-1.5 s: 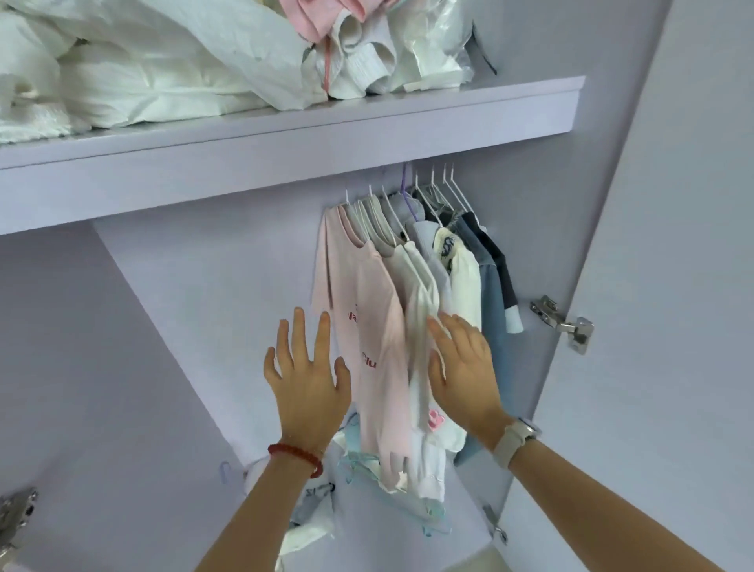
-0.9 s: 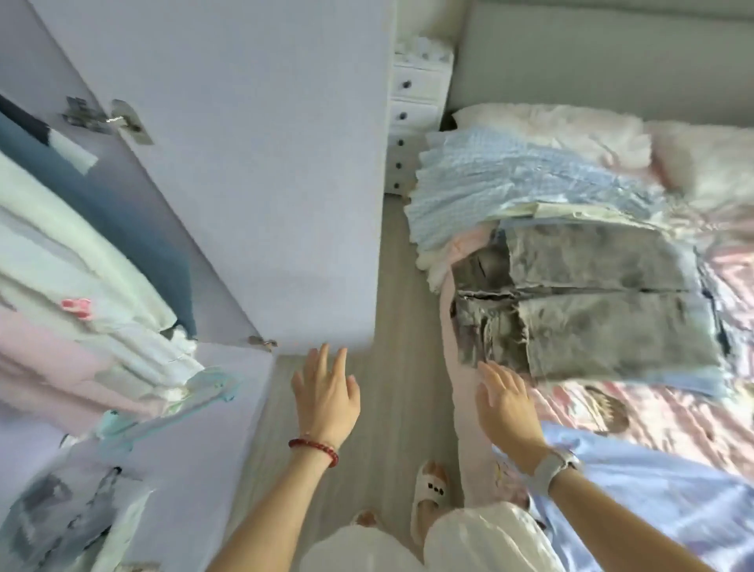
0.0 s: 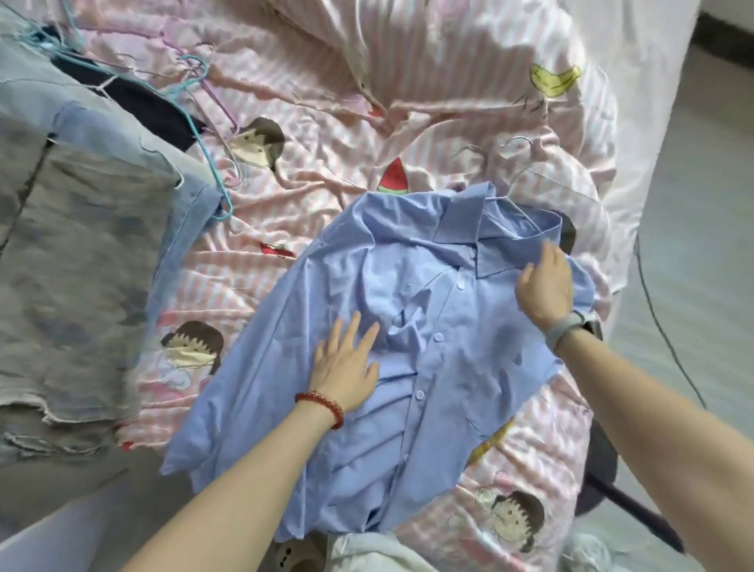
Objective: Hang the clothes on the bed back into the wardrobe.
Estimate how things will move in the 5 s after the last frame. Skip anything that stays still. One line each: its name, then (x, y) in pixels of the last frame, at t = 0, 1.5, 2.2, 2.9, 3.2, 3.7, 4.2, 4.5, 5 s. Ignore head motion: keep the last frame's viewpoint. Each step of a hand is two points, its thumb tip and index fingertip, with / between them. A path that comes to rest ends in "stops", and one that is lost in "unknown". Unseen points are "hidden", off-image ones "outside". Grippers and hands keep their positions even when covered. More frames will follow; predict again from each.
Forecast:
light blue shirt on hanger: (418, 348) (244, 485) outside hidden hidden hidden hidden hidden hidden
left hand: (374, 357)/(372, 316) outside unknown
right hand: (533, 265)/(549, 241) (157, 407)/(176, 400) unknown

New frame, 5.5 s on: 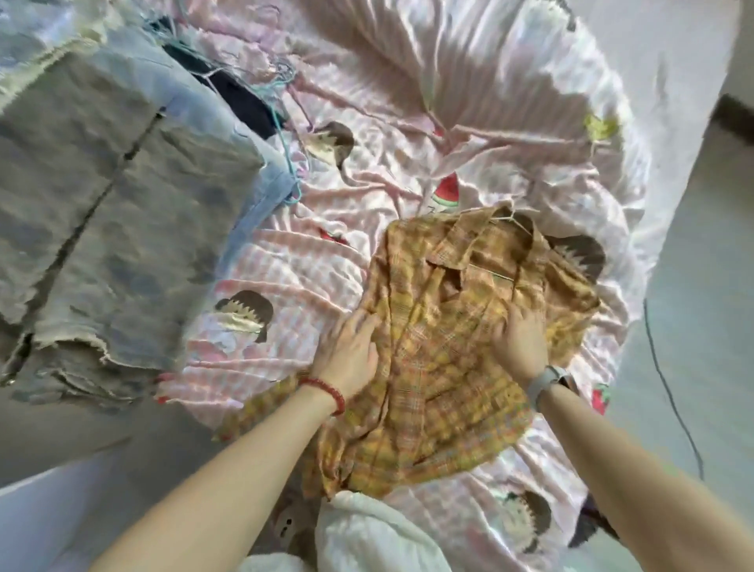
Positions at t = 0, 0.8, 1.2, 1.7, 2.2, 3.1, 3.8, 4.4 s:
orange plaid shirt on hanger: (442, 354) (466, 346) (447, 373) (269, 414) outside outside outside hidden
left hand: (371, 337)/(374, 305) (467, 250)/(472, 210) (444, 264)/(438, 260) (5, 391)/(18, 382) unknown
right hand: (502, 322)/(508, 306) (576, 279)/(571, 279) (544, 290)/(543, 294) (222, 298)/(230, 284) outside unknown

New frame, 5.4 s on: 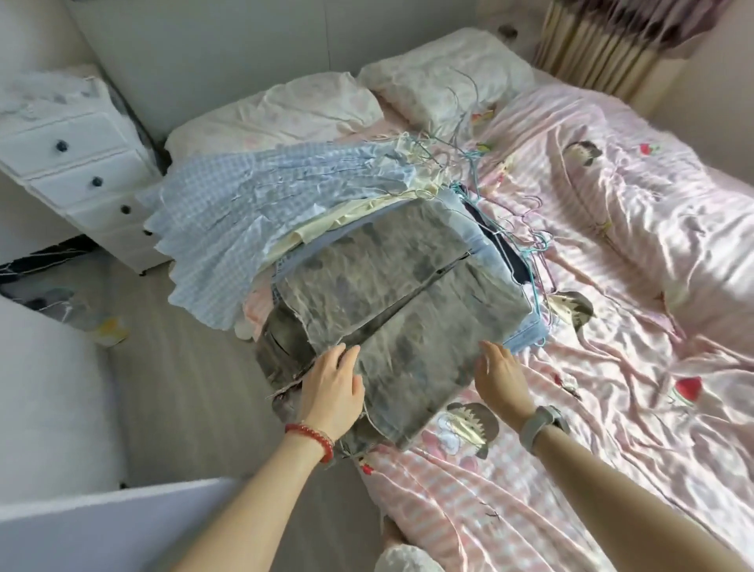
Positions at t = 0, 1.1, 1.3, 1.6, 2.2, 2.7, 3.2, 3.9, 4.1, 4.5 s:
camouflage trousers on hanger: (395, 313) (405, 312) (409, 307) (404, 317) (223, 483) outside hidden hidden hidden hidden
left hand: (356, 371)/(354, 340) (418, 318)/(415, 292) (409, 258)/(400, 232) (374, 164)/(367, 107) outside unknown
right hand: (481, 360)/(481, 345) (524, 242)/(520, 247) (525, 221)/(523, 233) (495, 170)/(493, 185) (104, 268)/(153, 268) unknown

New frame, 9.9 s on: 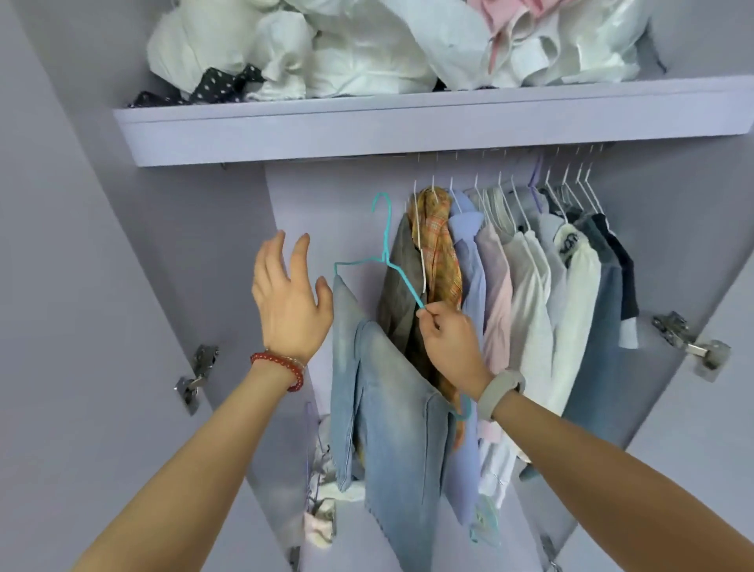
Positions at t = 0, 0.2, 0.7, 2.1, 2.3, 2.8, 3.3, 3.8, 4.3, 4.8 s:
blue jeans on teal hanger: (389, 430) (363, 370) (372, 353) hidden hidden hidden hidden hidden hidden hidden
left hand: (318, 277)/(304, 236) (336, 209)/(331, 148) (346, 193)/(331, 130) outside unknown
right hand: (423, 309)/(418, 321) (402, 250)/(397, 260) (396, 233)/(395, 242) outside unknown

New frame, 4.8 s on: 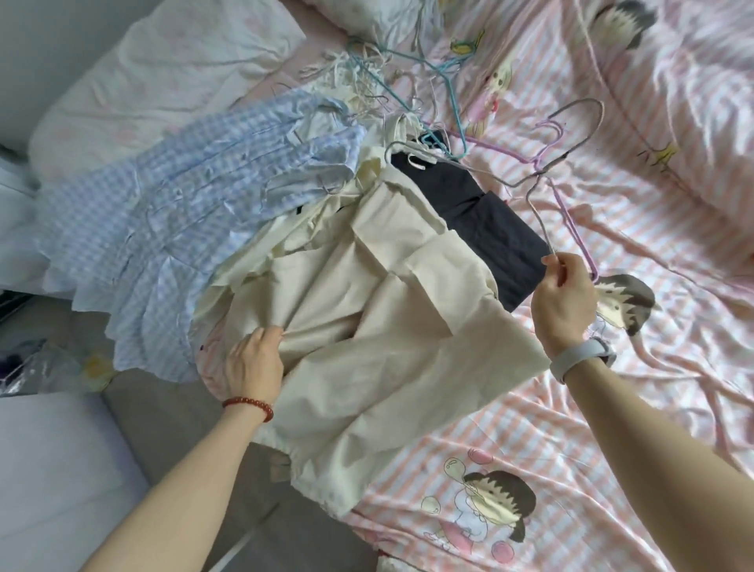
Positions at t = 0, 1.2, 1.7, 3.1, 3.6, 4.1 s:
beige trousers on hanger: (377, 336) outside outside hidden hidden hidden

